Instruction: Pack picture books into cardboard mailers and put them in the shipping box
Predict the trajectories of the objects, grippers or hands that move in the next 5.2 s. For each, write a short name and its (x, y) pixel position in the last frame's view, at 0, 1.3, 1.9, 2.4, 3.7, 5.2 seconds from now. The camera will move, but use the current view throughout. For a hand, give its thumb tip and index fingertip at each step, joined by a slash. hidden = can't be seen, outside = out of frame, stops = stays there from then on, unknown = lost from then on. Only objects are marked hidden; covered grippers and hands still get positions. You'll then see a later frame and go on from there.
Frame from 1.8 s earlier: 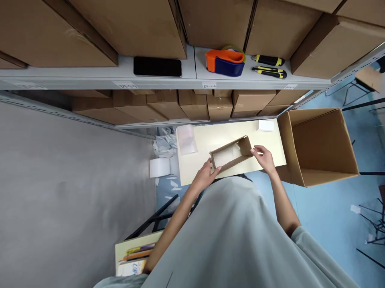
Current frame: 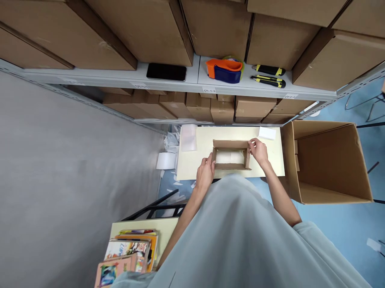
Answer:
small cardboard mailer box with white label: (231, 155) (233, 153) (233, 153) (232, 150) (231, 145) (231, 145)
orange and blue tape dispenser: (225, 70) (225, 70) (225, 70) (225, 70) (221, 70) (227, 156)
left hand: (213, 162)/(213, 153) (221, 153)/(219, 149) (223, 152)/(221, 149) (220, 150)/(218, 147) (220, 81)/(221, 73) (214, 152)/(217, 150)
right hand: (250, 142)/(248, 143) (249, 151)/(249, 148) (250, 156)/(249, 151) (247, 149)/(246, 145) (222, 77)/(227, 69) (227, 166)/(230, 160)

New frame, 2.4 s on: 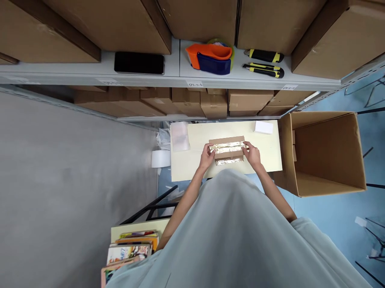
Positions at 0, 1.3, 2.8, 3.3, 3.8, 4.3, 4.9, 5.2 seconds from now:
orange and blue tape dispenser: (210, 58) (207, 58) (221, 161) (223, 164) (222, 166) (222, 167) (224, 167) (228, 160)
left hand: (215, 150)/(213, 146) (206, 74)/(208, 63) (205, 158)/(209, 155) (208, 161)/(210, 157) (208, 160)/(211, 161) (208, 161)/(209, 162) (206, 160)/(207, 162) (194, 155)/(196, 156)
right hand: (243, 147)/(242, 143) (210, 68)/(215, 57) (222, 171)/(226, 163) (224, 175)/(225, 165) (224, 175)/(225, 167) (223, 178)/(223, 169) (224, 178)/(230, 172) (226, 169)/(237, 166)

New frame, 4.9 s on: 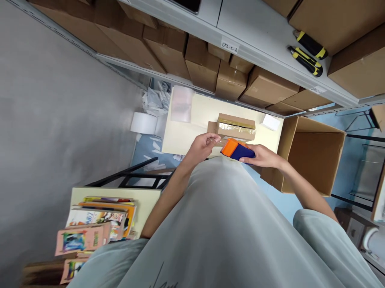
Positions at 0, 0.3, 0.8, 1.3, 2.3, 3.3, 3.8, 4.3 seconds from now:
orange and blue tape dispenser: (238, 150) (244, 145) (239, 123) (236, 124) (237, 131) (245, 133) (276, 137) hidden
left hand: (223, 138)/(219, 141) (209, 129)/(208, 131) (211, 120)/(209, 123) (209, 123)/(209, 124) (215, 132)/(212, 125) (226, 142)/(225, 119) (228, 141)/(223, 119) (228, 140)/(223, 119)
right hand: (238, 161)/(241, 157) (244, 152)/(251, 152) (238, 129)/(247, 131) (233, 130)/(244, 131) (234, 137)/(238, 137) (242, 141)/(248, 139) (276, 143)/(278, 143) unknown

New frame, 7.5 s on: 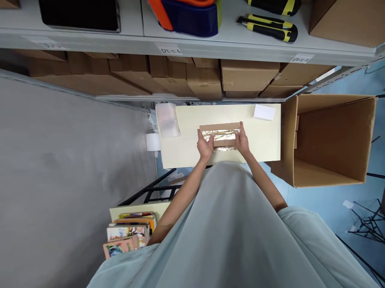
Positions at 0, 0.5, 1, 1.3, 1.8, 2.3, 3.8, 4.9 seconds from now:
small cardboard mailer box with white label: (221, 136) (221, 133) (226, 131) (225, 125) (223, 133) (222, 131) (222, 135) (224, 133)
left hand: (213, 132)/(202, 127) (212, 133)/(200, 127) (199, 132)/(205, 132) (200, 135)/(203, 135) (201, 137)/(202, 132) (195, 129)/(201, 130) (207, 150)/(202, 134) (208, 148)/(203, 131)
right hand: (236, 130)/(242, 120) (238, 130)/(244, 124) (252, 129)/(245, 125) (247, 135)/(245, 128) (241, 135)/(242, 131) (247, 130)/(242, 131) (235, 133)/(237, 120) (248, 131)/(250, 125)

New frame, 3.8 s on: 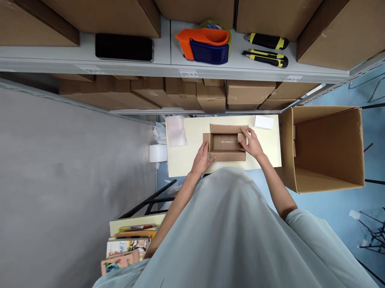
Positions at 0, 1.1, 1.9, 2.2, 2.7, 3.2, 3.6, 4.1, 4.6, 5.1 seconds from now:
pink book in translucent protective sleeve: (176, 131) (176, 131) (176, 131) (176, 131) (176, 131) (176, 131) (176, 131) (176, 131) (176, 132) (165, 132)
left hand: (214, 157)/(209, 142) (214, 155)/(210, 139) (216, 154)/(210, 139) (215, 154)/(210, 139) (215, 155)/(210, 139) (215, 154)/(210, 139) (206, 151)/(202, 139) (170, 138)/(166, 134) (172, 137)/(172, 134) (161, 135)/(162, 132)
right hand: (239, 140)/(241, 128) (250, 138)/(252, 133) (251, 143)/(254, 146) (250, 142)/(252, 143) (245, 145)/(250, 140) (250, 139)/(251, 145) (243, 135)/(248, 126) (181, 141)/(181, 137) unknown

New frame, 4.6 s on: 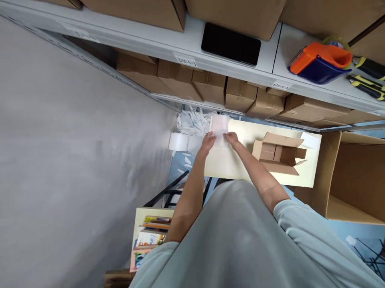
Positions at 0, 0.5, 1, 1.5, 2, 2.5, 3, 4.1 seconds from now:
pink book in translucent protective sleeve: (220, 130) (222, 132) (290, 158) (319, 161) (318, 150) (283, 151) (282, 154) (301, 156)
left hand: (216, 135)/(214, 132) (218, 134)/(215, 130) (277, 161)/(269, 149) (305, 165)/(291, 151) (292, 159)/(279, 148) (281, 155)/(270, 155) (266, 153)/(261, 152) (274, 167)/(272, 157)

